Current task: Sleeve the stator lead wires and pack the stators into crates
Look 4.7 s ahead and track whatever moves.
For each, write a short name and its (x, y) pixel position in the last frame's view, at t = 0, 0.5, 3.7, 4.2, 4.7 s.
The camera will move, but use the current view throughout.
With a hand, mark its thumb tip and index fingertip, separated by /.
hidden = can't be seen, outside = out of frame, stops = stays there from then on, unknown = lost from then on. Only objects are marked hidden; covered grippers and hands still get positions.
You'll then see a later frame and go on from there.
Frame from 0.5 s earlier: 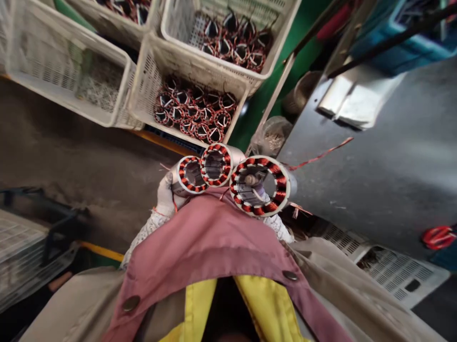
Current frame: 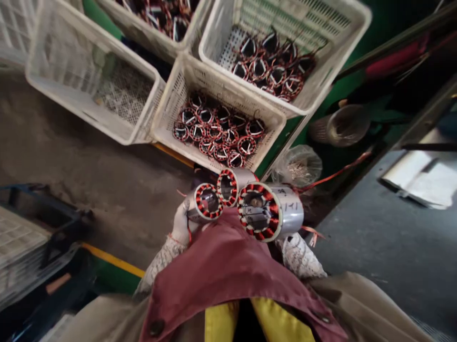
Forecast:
wound stator with red leads: (206, 202) (177, 171) hidden hidden hidden
left hand: (190, 196)/(196, 193) (166, 178)/(169, 182) unknown

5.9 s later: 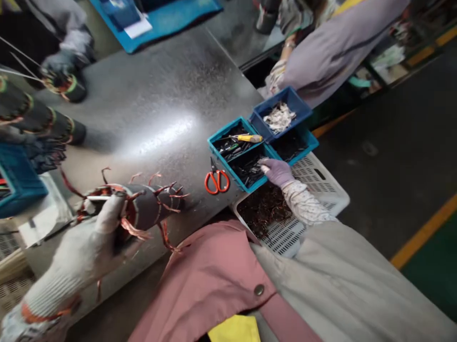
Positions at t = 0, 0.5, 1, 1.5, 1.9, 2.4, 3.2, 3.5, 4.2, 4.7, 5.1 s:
stack of wound stators: (132, 209) (131, 211) (131, 208) (131, 212) (130, 210) (132, 210) (130, 209) (123, 213) (128, 216) (124, 214) (127, 211)
black insulating sleeve: hidden hidden (255, 172) (155, 203) (148, 195) (178, 192) (172, 188) hidden hidden hidden hidden
black insulating sleeve: hidden hidden hidden hidden hidden hidden hidden hidden hidden (249, 171) (179, 190)
left hand: (142, 233)/(124, 188) (143, 236)/(125, 193) (148, 227)/(131, 188) (150, 226)/(138, 184) (151, 226)/(141, 184) (149, 228)/(139, 187) (148, 229)/(141, 188) (137, 226)/(131, 187) (136, 226)/(126, 187) (142, 229)/(132, 190) (148, 229)/(139, 189)
right hand: (260, 168)/(256, 165) (247, 170)/(248, 169) (246, 164)/(247, 162) (140, 211)/(165, 194) (134, 206)/(156, 189) (168, 195)/(184, 189) (164, 194)/(172, 188) (239, 174)/(238, 170) (245, 172)/(245, 170) (237, 163)/(240, 166) (174, 195)/(180, 188)

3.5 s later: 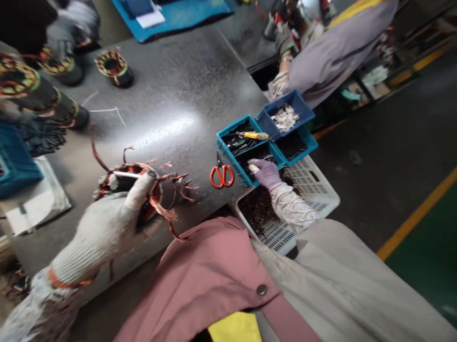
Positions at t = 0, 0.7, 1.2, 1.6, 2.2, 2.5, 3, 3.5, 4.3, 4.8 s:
black insulating sleeve: hidden hidden (254, 166) (195, 176) (187, 175) hidden hidden hidden hidden hidden
black insulating sleeve: hidden hidden hidden hidden hidden hidden hidden (234, 141) (178, 176) (193, 167)
left hand: (153, 209)/(149, 170) (153, 208)/(148, 166) (157, 213)/(148, 173) (162, 212)/(155, 172) (161, 213)/(157, 174) (157, 208)/(154, 167) (159, 214)/(155, 176) (160, 213)/(154, 173) (164, 213)/(163, 169) (163, 214)/(163, 171)
right hand: (245, 168)/(243, 165) (248, 168)/(248, 167) (244, 157)/(246, 161) (191, 179)/(194, 175) (188, 180)/(185, 176) (249, 169)/(251, 168) (225, 148)/(228, 147) (230, 134)/(232, 135) (171, 183)/(176, 170) (183, 171)/(195, 171)

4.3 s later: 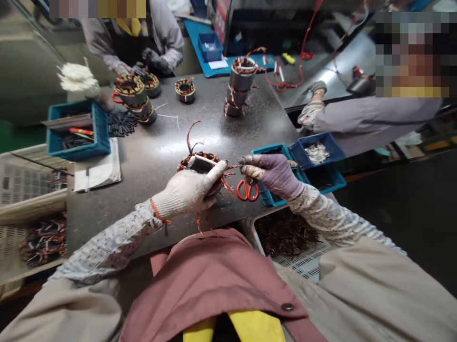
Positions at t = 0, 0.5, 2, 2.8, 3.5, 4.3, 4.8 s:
black insulating sleeve: (241, 166) (254, 163) (256, 176) (234, 173) (219, 177) hidden hidden
right hand: (239, 168)/(236, 163) (251, 161)/(249, 168) (262, 182)/(257, 177) (237, 176)/(234, 174) (217, 178)/(215, 181) (261, 159)/(266, 161) (229, 178)/(235, 182)

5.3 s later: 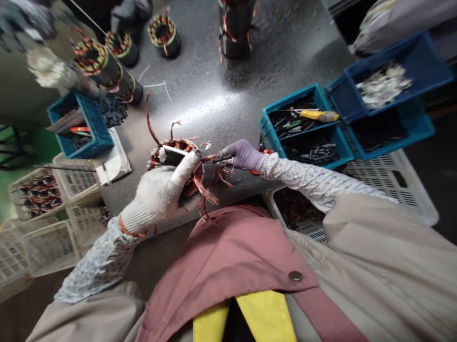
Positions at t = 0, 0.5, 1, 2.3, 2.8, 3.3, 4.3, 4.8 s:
stack of wound stators: (181, 169) (193, 164) (189, 170) (186, 164) (188, 166) (183, 170) (186, 172) (187, 171)
black insulating sleeve: hidden hidden hidden (221, 164) (233, 151) (222, 161) hidden hidden
black insulating sleeve: hidden hidden hidden hidden hidden (287, 119) (220, 159) (219, 163)
left hand: (195, 191)/(194, 154) (194, 189)/(200, 148) (194, 191)/(195, 152) (192, 192)/(201, 151) (192, 193)/(199, 152) (197, 192)/(199, 154) (200, 190)/(204, 150) (200, 193)/(208, 154)

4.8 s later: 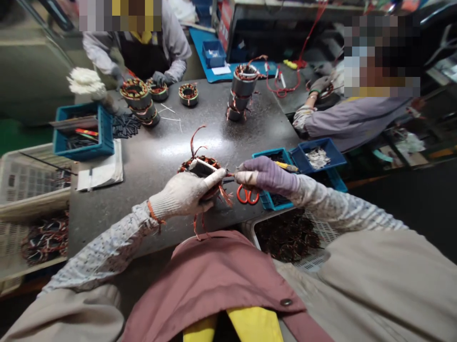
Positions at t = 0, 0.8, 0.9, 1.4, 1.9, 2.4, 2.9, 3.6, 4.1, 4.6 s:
left hand: (208, 200)/(221, 169) (209, 200)/(221, 171) (208, 200)/(221, 171) (208, 200)/(222, 170) (210, 200)/(226, 171) (210, 200)/(225, 170) (209, 200)/(221, 171) (209, 200)/(221, 170) (186, 178)/(191, 150) (190, 155)/(188, 154)
right hand: (230, 176)/(239, 182) (236, 173)/(239, 189) (241, 174)/(242, 189) (241, 166)/(238, 188) (231, 179)/(240, 185) (235, 179)/(240, 178) (228, 178)/(234, 186) (220, 179)/(227, 184) (241, 173)/(232, 169) (216, 194)/(208, 174)

